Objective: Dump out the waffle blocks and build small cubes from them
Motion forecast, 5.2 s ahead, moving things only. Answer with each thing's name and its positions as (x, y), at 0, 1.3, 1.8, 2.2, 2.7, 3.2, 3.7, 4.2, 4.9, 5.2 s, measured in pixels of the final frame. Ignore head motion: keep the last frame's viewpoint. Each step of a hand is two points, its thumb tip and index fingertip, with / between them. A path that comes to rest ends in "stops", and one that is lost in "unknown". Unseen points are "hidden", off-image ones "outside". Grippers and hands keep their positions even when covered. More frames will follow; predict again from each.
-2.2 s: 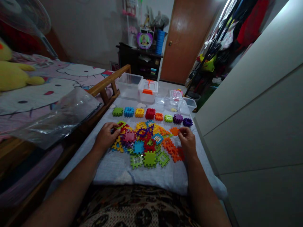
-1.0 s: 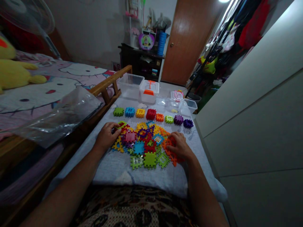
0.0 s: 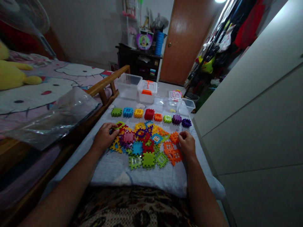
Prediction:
orange waffle block: (174, 137) (175, 138) (178, 137) (178, 138) (172, 127) (158, 116) stops
blue window waffle block: (156, 138) (156, 138) (156, 138) (156, 138) (156, 138) (156, 138) (156, 138) (156, 138) (162, 136) (162, 137)
right hand: (179, 135)/(179, 136) (173, 139)/(176, 132) (176, 139)/(180, 130) (176, 140)/(181, 135) (171, 131)/(174, 125) (160, 119)/(161, 113) (160, 119)/(160, 112) (166, 141)/(162, 134) (165, 134)/(163, 132) (166, 135)/(164, 132)

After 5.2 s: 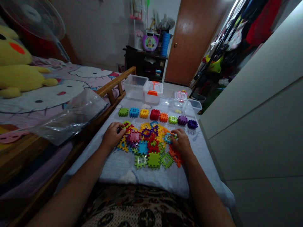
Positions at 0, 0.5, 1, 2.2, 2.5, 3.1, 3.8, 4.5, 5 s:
solid blue waffle block: (143, 148) (142, 148) (153, 129) (170, 138) (169, 138) (169, 138) (166, 134) (158, 136) (138, 111)
left hand: (125, 129)/(125, 128) (125, 129)/(125, 128) (125, 129)/(125, 128) (125, 129)/(125, 128) (126, 129)/(125, 127) (125, 128)/(125, 127) (134, 128)/(133, 123) (156, 142)/(158, 133) (135, 118)/(139, 109)
right hand: (172, 135)/(170, 133) (140, 160)/(141, 143) (150, 138)/(152, 127) (170, 144)/(171, 131) (170, 143)/(170, 132) (169, 143)/(169, 133) (167, 140)/(168, 127) (159, 143)/(158, 126) (178, 131)/(180, 124)

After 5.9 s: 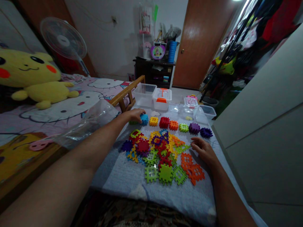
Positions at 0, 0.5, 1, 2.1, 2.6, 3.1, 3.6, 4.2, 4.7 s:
solid red waffle block: (143, 146) (143, 146) (143, 146) (143, 146) (144, 147) (144, 149) (142, 142) (161, 145) (161, 144)
dark purple open waffle block: (157, 141) (157, 141) (157, 141) (157, 141) (159, 140) (167, 138) (166, 138) (172, 139) (171, 139)
left hand: (140, 123)/(145, 115) (142, 123)/(146, 112) (139, 139)/(138, 133) (139, 142)/(139, 138) (142, 148)/(142, 143) (140, 147)/(141, 144) (140, 145)/(139, 145) (153, 148)/(161, 147) (136, 134)/(135, 133)
right hand: (191, 144)/(190, 140) (191, 144)/(190, 140) (187, 144)/(186, 140) (171, 143)/(169, 142) (161, 142)/(161, 143) (170, 140)/(169, 135) (168, 147)/(167, 146) (176, 140)/(175, 139) (175, 150)/(171, 138)

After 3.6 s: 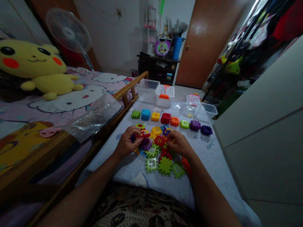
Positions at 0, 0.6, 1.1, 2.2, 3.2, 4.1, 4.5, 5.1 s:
solid red waffle block: (144, 135) (162, 139) (162, 139) (161, 139) (167, 115) stops
dark purple open waffle block: (167, 133) (173, 135) (171, 135) (171, 135) (171, 135) (169, 134) (176, 139) (180, 144)
left hand: (142, 137)/(141, 137) (155, 142)/(161, 141) (138, 127)/(138, 126) (138, 128)/(138, 128) (138, 130)/(138, 129) (140, 132)/(140, 126) (141, 132)/(140, 131) (139, 130)/(139, 131)
right hand: (169, 142)/(168, 141) (177, 135)/(176, 134) (175, 144)/(172, 134) (161, 144)/(164, 136) (167, 119)/(168, 111) (171, 139)/(167, 130) (177, 144)/(172, 135) (174, 138)/(172, 131)

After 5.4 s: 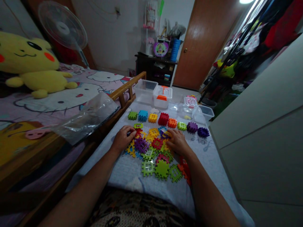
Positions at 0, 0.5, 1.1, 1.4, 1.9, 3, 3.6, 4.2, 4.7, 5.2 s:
dark purple open waffle block: (179, 150) (183, 155) stops
yellow open waffle block: (172, 135) (173, 134) (171, 137) (167, 138) (167, 139) (173, 139) (172, 137) (171, 136) (174, 134) (181, 140)
right hand: (168, 142)/(166, 131) (174, 139)/(172, 129) (175, 136)/(176, 138) (173, 139)/(173, 140) (168, 143)/(169, 136) (180, 135)/(181, 135) (185, 137)/(183, 136) (171, 141)/(172, 134) (177, 133)/(175, 136) (186, 136)/(184, 136)

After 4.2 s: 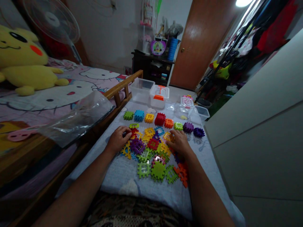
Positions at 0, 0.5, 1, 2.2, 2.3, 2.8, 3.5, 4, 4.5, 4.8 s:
yellow open waffle block: (168, 137) (170, 134) (177, 140) (176, 142) (176, 142) (169, 139) (158, 140) (164, 140) (162, 139) (159, 142)
left hand: (131, 132)/(131, 133) (131, 133)/(131, 133) (131, 133)/(131, 133) (131, 133)/(131, 133) (131, 133)/(131, 133) (131, 132)/(131, 132) (159, 148)/(161, 133) (163, 146)/(164, 136) (162, 143)/(162, 135) (157, 148)/(158, 140)
right hand: (168, 142)/(169, 134) (173, 133)/(171, 136) (182, 137)/(180, 137) (174, 145)/(179, 141) (175, 145)/(179, 142) (166, 143)/(170, 138) (165, 142)/(164, 133) (168, 144)/(167, 134) (171, 140)/(170, 130) (178, 137)/(176, 132)

